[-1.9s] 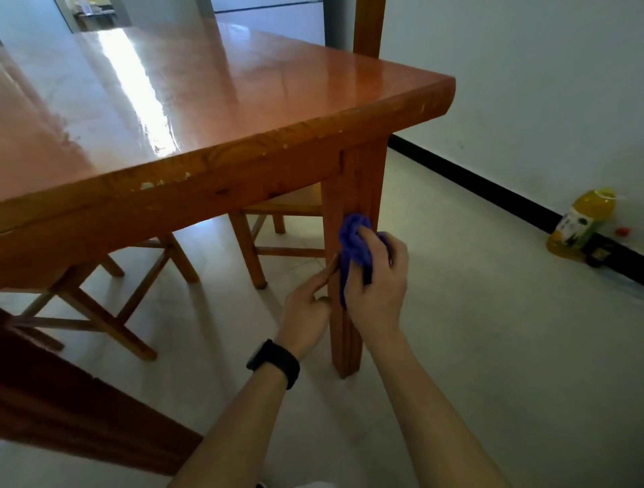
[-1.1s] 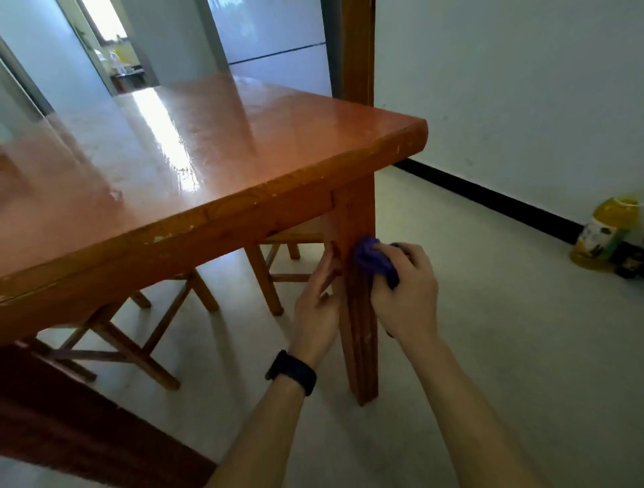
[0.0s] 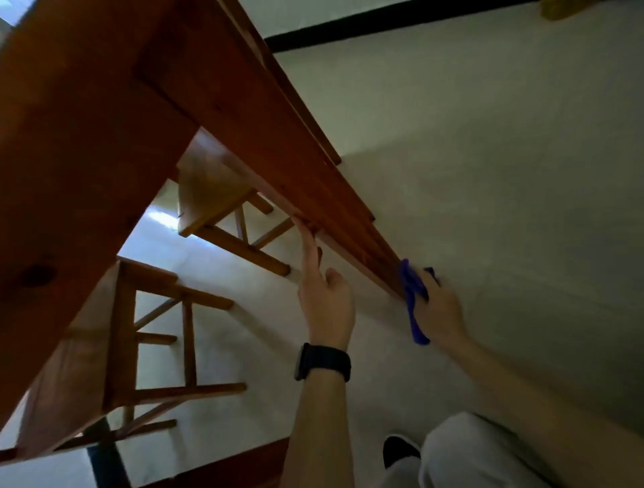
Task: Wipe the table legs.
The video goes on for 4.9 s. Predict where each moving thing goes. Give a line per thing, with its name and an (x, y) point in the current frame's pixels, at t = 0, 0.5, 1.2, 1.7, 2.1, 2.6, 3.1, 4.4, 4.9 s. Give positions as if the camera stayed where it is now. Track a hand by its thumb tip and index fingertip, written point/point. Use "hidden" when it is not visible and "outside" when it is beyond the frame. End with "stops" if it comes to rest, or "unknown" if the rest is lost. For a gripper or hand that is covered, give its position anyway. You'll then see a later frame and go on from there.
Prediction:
blue cloth: (414, 294) (405, 284) (345, 209) (376, 250) (416, 309) (409, 301) (403, 295) hidden hidden
left hand: (330, 269)/(299, 219) (337, 272)/(302, 216) (330, 227)/(286, 199) (333, 227)/(281, 204) (344, 223)/(286, 220) unknown
right hand: (417, 290)/(415, 264) (406, 292)/(404, 264) (344, 230)/(348, 188) (374, 261)/(382, 226) (421, 299)/(429, 287) unknown

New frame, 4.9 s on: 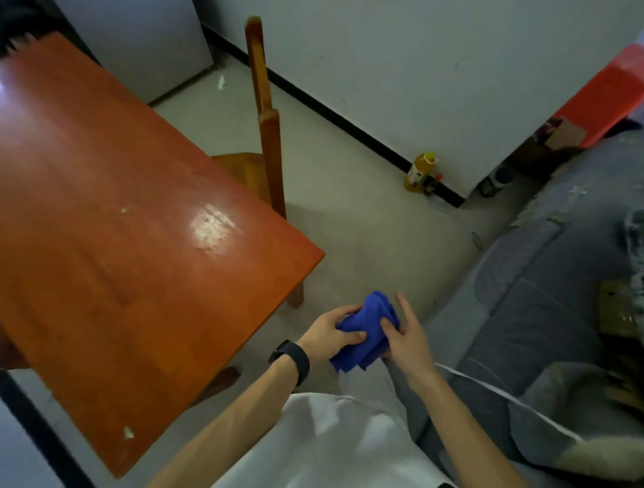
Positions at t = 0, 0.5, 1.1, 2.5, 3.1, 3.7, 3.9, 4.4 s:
blue cloth: (366, 332) (396, 225) (379, 181) (318, 246) (304, 262) stops
left hand: (366, 335)/(363, 308) (390, 227)/(378, 224) (373, 189)/(366, 189) (303, 278)/(289, 288) (308, 285)/(296, 282) (303, 287)/(292, 284) stops
right hand: (379, 318)/(392, 291) (402, 219)/(399, 210) (378, 167)/(373, 160) (316, 245)/(304, 243) (306, 263)/(300, 262) (305, 261)/(302, 262) (304, 253)/(295, 254) (305, 256)/(299, 255)

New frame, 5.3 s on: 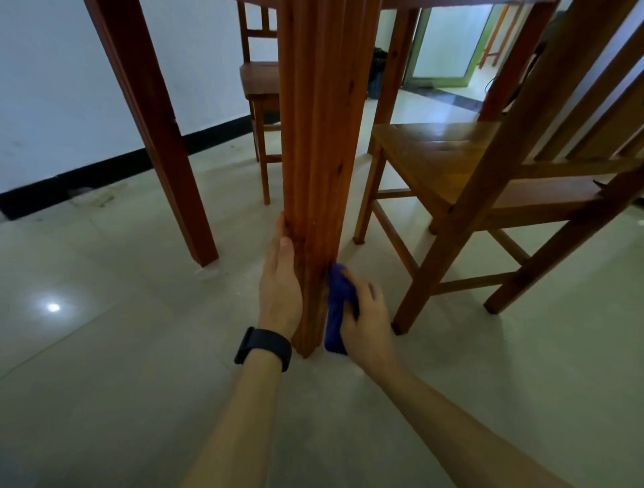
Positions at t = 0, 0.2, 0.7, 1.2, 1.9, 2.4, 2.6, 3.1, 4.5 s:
blue cloth: (339, 302) (350, 225) (339, 206) (333, 254) (317, 327) (315, 304) (326, 359) (318, 368) (335, 300)
left hand: (284, 234)/(281, 212) (285, 239)/(284, 218) (274, 237)/(285, 222) (267, 237)/(287, 223) (276, 241)/(280, 222) (280, 250)/(284, 232) (276, 249)/(281, 231) (320, 260)/(282, 234) (322, 263)/(286, 233)
right hand: (339, 298)/(336, 268) (343, 234)/(343, 200) (336, 220)/(337, 184) (322, 274)/(317, 236) (322, 329)/(321, 300) (303, 305)/(314, 286) (330, 350)/(333, 319) (326, 360)/(331, 334) (340, 297)/(351, 272)

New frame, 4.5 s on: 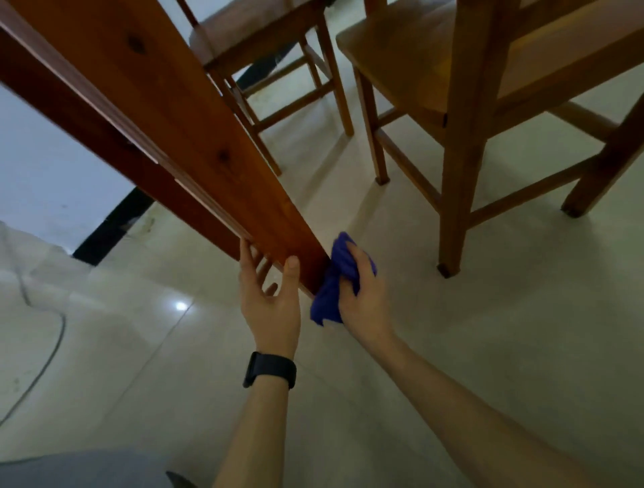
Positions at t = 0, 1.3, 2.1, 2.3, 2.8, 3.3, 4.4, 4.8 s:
blue cloth: (337, 279) (244, 167) (334, 282) (316, 268) (312, 283) (324, 279) (366, 349) (394, 328)
left hand: (292, 254)/(244, 234) (184, 151)/(135, 137) (196, 161)/(155, 141) (200, 163)/(155, 142) (248, 213)/(188, 190) (260, 255)/(226, 230) (260, 271)/(260, 249) (304, 281)/(272, 253)
right hand: (342, 273)/(346, 241) (271, 149)/(241, 123) (348, 255)/(338, 241) (318, 271)/(317, 245) (308, 293)/(308, 253) (312, 295)/(320, 258) (357, 337)/(352, 325) (385, 313)/(375, 286)

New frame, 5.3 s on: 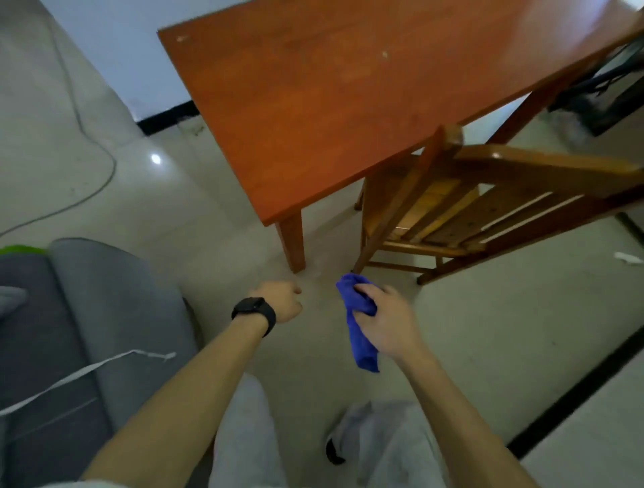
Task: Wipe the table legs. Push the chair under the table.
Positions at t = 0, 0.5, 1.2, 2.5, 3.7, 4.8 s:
blue cloth: (358, 320) (480, 38) (359, 89) stops
wooden slat-back chair: (453, 206) (453, 206) (453, 206) (486, 188) (525, 117) (524, 97)
left hand: (299, 301)/(300, 287) (324, 159)/(324, 151) (340, 131)/(332, 97) (538, 155)/(476, 160) (594, 59)/(545, 54) outside
right hand: (358, 309)/(354, 285) outside (360, 86)/(390, 79) outside outside outside

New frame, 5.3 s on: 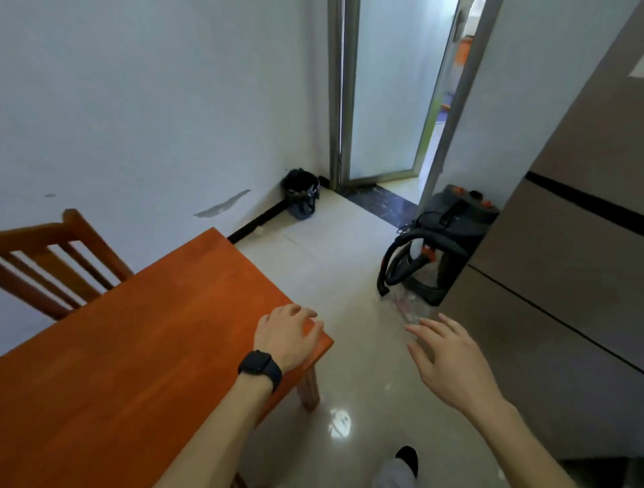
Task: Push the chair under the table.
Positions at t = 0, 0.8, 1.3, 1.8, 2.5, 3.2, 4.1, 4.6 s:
wooden slat-back chair: (60, 267) (60, 267) (60, 267) (60, 267) (31, 278) (15, 305) (18, 327) (0, 340)
left hand: (320, 320)/(315, 315) (259, 191)/(254, 193) (190, 174)/(184, 178) (93, 196)/(90, 207) (33, 214)/(4, 220) outside outside outside
right hand: (412, 343)/(407, 327) (325, 156)/(318, 154) (227, 127)/(222, 135) (101, 150)/(89, 156) outside outside outside outside

